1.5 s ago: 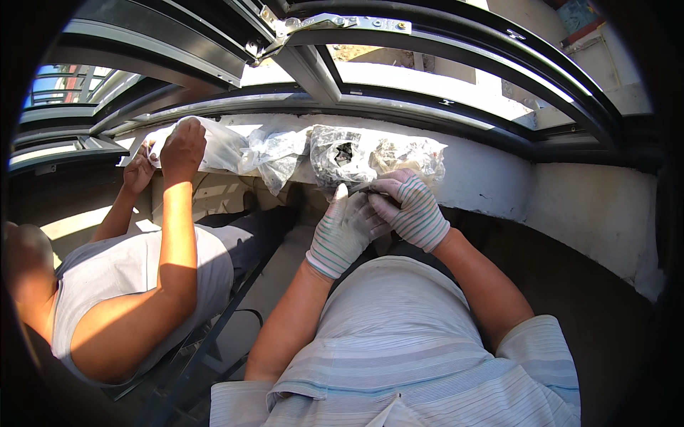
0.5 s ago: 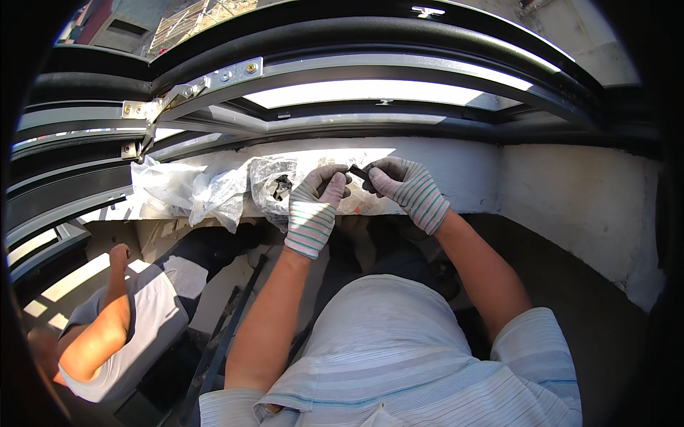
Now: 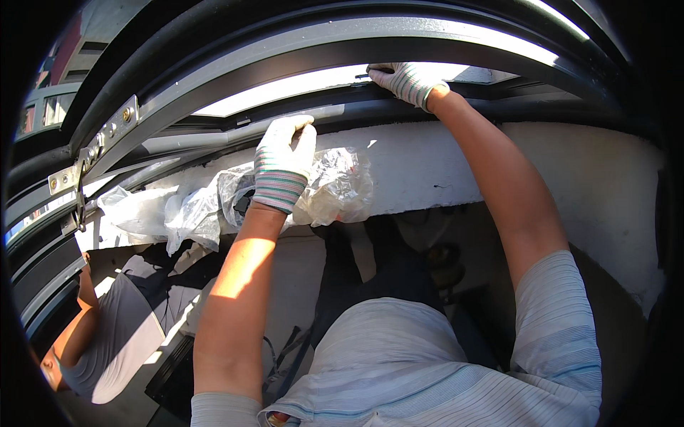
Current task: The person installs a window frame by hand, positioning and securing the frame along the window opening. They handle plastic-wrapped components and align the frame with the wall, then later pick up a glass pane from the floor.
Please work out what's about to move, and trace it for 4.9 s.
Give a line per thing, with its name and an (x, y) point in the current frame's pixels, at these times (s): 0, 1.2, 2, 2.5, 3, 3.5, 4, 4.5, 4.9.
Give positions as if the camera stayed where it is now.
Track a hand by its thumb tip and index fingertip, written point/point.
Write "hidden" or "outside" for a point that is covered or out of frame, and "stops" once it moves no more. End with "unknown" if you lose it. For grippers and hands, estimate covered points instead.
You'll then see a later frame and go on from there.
left hand: (309, 130)/(307, 120) (344, 91)/(346, 77) (345, 90)/(349, 79) (345, 91)/(347, 79) (341, 93)/(341, 78) (291, 219)/(287, 204) (261, 258)/(255, 249) (176, 253)/(171, 248) (169, 230)/(166, 219)
right hand: (372, 73)/(373, 68) (362, 80)/(362, 75) (381, 81)/(384, 80) (379, 83)/(378, 79) (378, 88)/(374, 82) (375, 102)/(374, 96) unknown

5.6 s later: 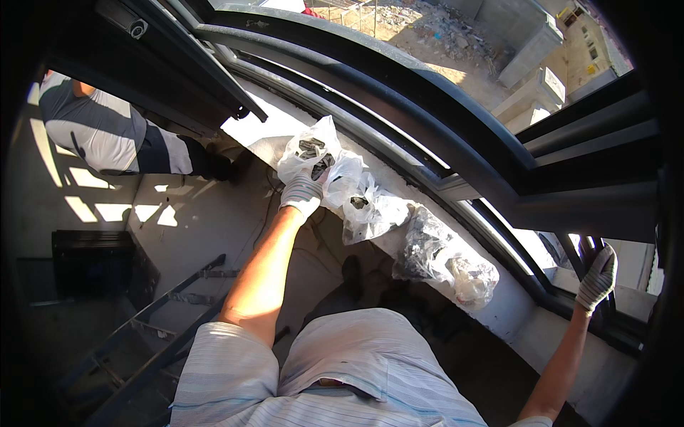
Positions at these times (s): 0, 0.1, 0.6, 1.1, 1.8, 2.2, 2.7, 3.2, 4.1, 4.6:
small black plastic clip: hidden hidden hidden hidden hidden hidden hidden hidden (293, 174) (291, 188)
white plastic bag of small parts: (317, 158) (318, 160) (314, 166) (313, 160) (308, 168) (309, 172) (309, 172) (310, 166) (321, 155) (321, 155)
left hand: (326, 173)/(314, 159) (338, 183)/(314, 161) (312, 185)/(294, 180) (302, 170)/(298, 164) (303, 182)/(287, 176) (308, 186)/(301, 188) (304, 182)/(301, 178) (292, 169)/(290, 166) (288, 178)/(292, 163) (283, 186)/(291, 169)
right hand: (606, 249)/(603, 244) (607, 251)/(604, 247) (608, 254)/(606, 248) (607, 262)/(607, 256) (608, 267)/(608, 264) (608, 263)/(611, 261) (609, 264)/(610, 261) (610, 263)/(609, 259) (609, 258)/(606, 254) (610, 252)/(608, 245)

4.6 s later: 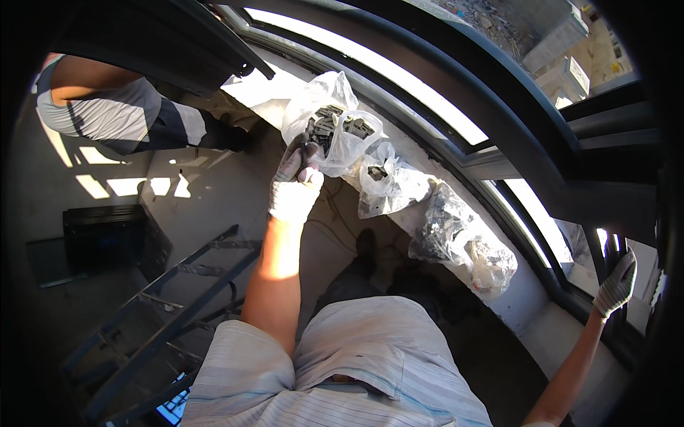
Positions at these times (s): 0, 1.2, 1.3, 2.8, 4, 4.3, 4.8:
small black plastic clip: (302, 156) (554, 280) (557, 277) (624, 246) (622, 245) stops
left hand: (295, 154)/(303, 136) (548, 284)/(548, 276) (550, 285)/(549, 278) (637, 250)/(640, 241) (621, 247)/(618, 226) stops
right hand: (629, 256)/(627, 249) (549, 310)/(562, 286) (549, 308)/(560, 285) (629, 253)/(629, 247) (622, 252)/(619, 246) (622, 249)/(619, 236) (623, 252)/(621, 235)

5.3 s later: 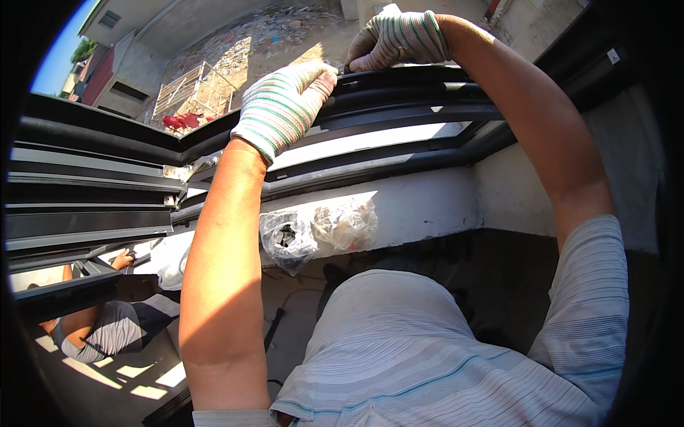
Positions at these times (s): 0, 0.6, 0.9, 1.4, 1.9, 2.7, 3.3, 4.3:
right hand: (356, 70)/(353, 70) (369, 71)/(361, 67) (364, 72)/(359, 71) (370, 78)/(364, 71) (359, 75)/(355, 73) (364, 86)/(373, 80) (372, 84)/(374, 78) (334, 75)/(355, 71)

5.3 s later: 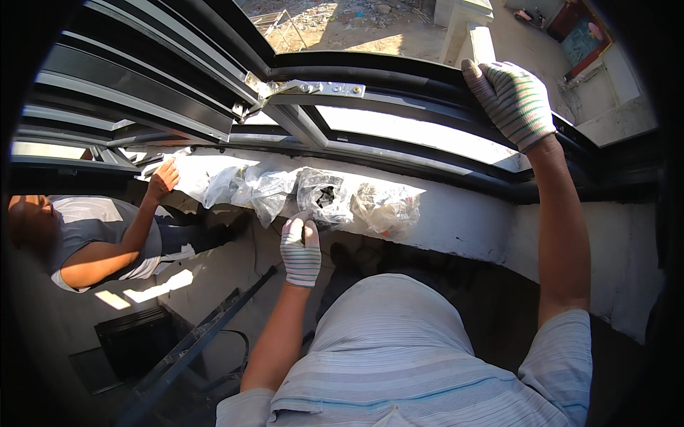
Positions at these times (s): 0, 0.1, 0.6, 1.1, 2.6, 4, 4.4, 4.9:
left hand: (309, 224)/(310, 214) (304, 239)/(305, 232) (293, 263)/(294, 260) (274, 271)/(277, 270) (272, 169)/(274, 164) (302, 118)/(289, 104) (299, 117)/(288, 112) (307, 114)/(293, 111)
right hand: (465, 69)/(479, 76) (470, 68)/(486, 79) (384, 185)/(384, 172) (343, 106)/(347, 112) (316, 110)/(319, 101) (304, 116)/(310, 107) (315, 125)/(320, 117) (318, 125)/(320, 115)

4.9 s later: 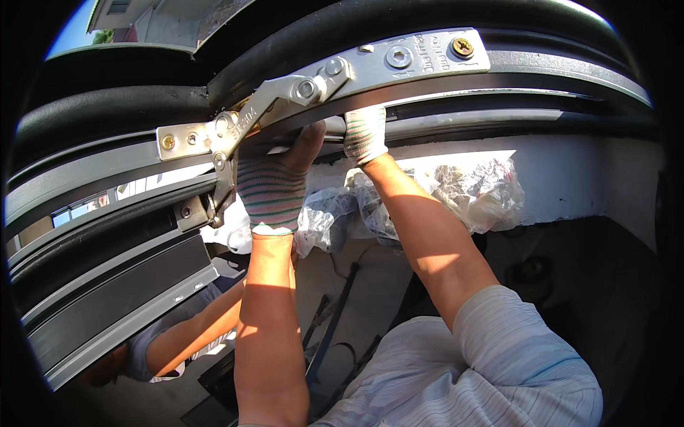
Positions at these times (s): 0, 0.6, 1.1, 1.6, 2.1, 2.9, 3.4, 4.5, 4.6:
left hand: (324, 121)/(301, 124) (325, 124)/(297, 111) (326, 118)/(294, 100) (338, 113)/(317, 107) (335, 115)/(307, 110) (336, 112)/(308, 100) (340, 107)/(318, 94) (347, 100)/(324, 90) (346, 96)/(321, 87)
right hand: (344, 115)/(339, 101) (328, 132)/(336, 109) (293, 150)/(286, 117) (362, 105)/(357, 89) (350, 113)/(341, 91) (352, 141)/(342, 111) (352, 142)/(347, 125) (346, 141)/(336, 119) (348, 137)/(337, 116)

